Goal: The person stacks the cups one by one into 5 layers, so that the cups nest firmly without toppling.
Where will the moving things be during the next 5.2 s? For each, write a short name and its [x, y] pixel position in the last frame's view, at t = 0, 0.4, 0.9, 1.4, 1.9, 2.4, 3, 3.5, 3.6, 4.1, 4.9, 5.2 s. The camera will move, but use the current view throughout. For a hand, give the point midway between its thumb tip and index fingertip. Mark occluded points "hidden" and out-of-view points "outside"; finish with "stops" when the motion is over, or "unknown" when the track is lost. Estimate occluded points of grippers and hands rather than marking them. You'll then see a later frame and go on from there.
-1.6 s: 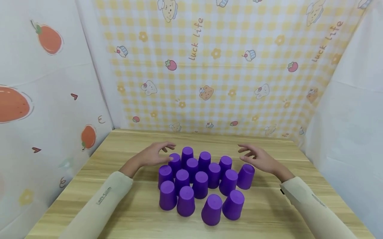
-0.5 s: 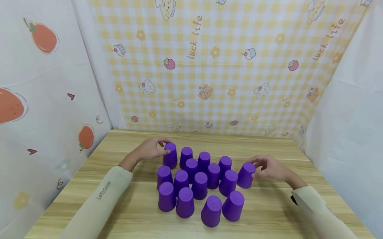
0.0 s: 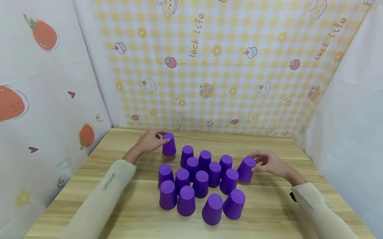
purple plastic cup: [169, 145] [172, 140] [175, 138] [176, 138] [180, 137] stops
purple plastic cup: [246, 170] [246, 167] [245, 161] [238, 153] [232, 145] [224, 139] [214, 137] [208, 137] [207, 138] [202, 138] [194, 137] [193, 137]
left hand: [166, 137] [170, 132] [173, 130] [174, 130] [177, 129] [178, 129] [178, 130] [178, 132] [178, 133] [178, 132] [174, 133] [172, 133]
right hand: [249, 164] [248, 161] [247, 155] [240, 146] [233, 138] [223, 133] [214, 130] [207, 132] [206, 133] [201, 133] [194, 132] [194, 133]

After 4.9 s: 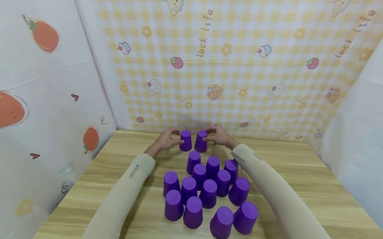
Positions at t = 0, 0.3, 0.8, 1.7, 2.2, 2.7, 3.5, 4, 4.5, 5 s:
purple plastic cup: [194, 161] [194, 161] [194, 161] [194, 161] [194, 161] [194, 161] [194, 160] [196, 158] [201, 152] [206, 149]
purple plastic cup: [231, 170] [231, 170] [231, 170] [231, 170] [231, 170] [231, 170] [232, 170] [232, 167] [230, 159] [229, 151]
left hand: [180, 137] [178, 137] [175, 137] [182, 145] [187, 153] [189, 158] [192, 158] [194, 155] [199, 146] [206, 142]
right hand: [201, 136] [201, 137] [205, 138] [219, 141] [228, 153] [234, 160] [233, 168] [233, 164] [232, 153] [230, 146]

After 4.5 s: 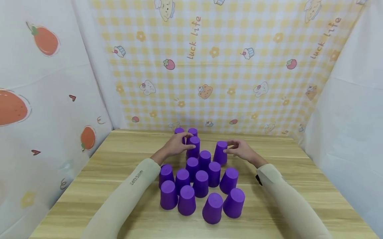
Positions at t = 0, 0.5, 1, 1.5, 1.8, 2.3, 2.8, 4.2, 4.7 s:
purple plastic cup: [193, 147] [198, 144] [202, 140] stops
purple plastic cup: [220, 153] [219, 146] [217, 143] [217, 142] stops
purple plastic cup: [166, 174] [166, 174] [166, 174] [166, 174] [166, 174] [166, 174] [166, 174] [179, 166] [179, 165]
left hand: [192, 142] [198, 138] [201, 135] [203, 133] [203, 133] [202, 133] [200, 131] [180, 165] [179, 164]
right hand: [222, 148] [221, 141] [219, 139] [217, 138] [216, 138] [216, 138] [218, 137] [229, 157] [232, 171]

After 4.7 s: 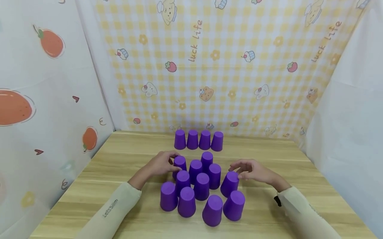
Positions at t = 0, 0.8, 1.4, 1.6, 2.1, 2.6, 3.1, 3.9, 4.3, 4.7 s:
purple plastic cup: [180, 166] [181, 163] [181, 162] [181, 162] [181, 162] [181, 162] [181, 162] [183, 157] [183, 144] [185, 132]
purple plastic cup: [230, 184] [230, 181] [233, 153] [231, 148] [230, 143] stops
left hand: [179, 166] [180, 162] [181, 161] [181, 161] [181, 161] [181, 161] [181, 160] [180, 155] [181, 141] [181, 130]
right hand: [233, 173] [233, 177] [235, 149] [234, 144] [232, 139] [232, 140] [232, 148] [219, 170] [216, 174] [214, 175]

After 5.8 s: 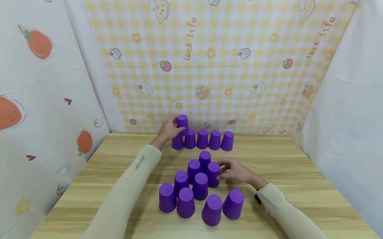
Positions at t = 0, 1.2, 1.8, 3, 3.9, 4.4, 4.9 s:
purple plastic cup: [213, 175] [220, 164] [221, 152] [213, 132] [199, 125] stops
left hand: [180, 122] [173, 138] [188, 154] [193, 167] stops
right hand: [213, 174] [222, 162] [223, 150] [214, 130] [199, 123] [199, 124] [205, 141]

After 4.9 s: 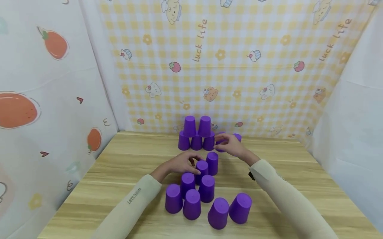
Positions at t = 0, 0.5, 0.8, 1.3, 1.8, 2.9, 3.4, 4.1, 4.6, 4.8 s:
purple plastic cup: [202, 171] [203, 169] [204, 168] [207, 163] [216, 148] [218, 150] [220, 152] [220, 153] [227, 144] [228, 144]
purple plastic cup: [212, 163] [213, 162] [214, 161] [221, 158] [231, 145] [220, 127] stops
left hand: [200, 168] [202, 167] [203, 166] [206, 158] [215, 143] [218, 145] [219, 146] [220, 148] [226, 139] [228, 139]
right hand: [212, 142] [214, 156] [215, 157] [223, 152] [233, 140] [220, 122] [219, 121] [225, 125] [239, 139] [239, 141]

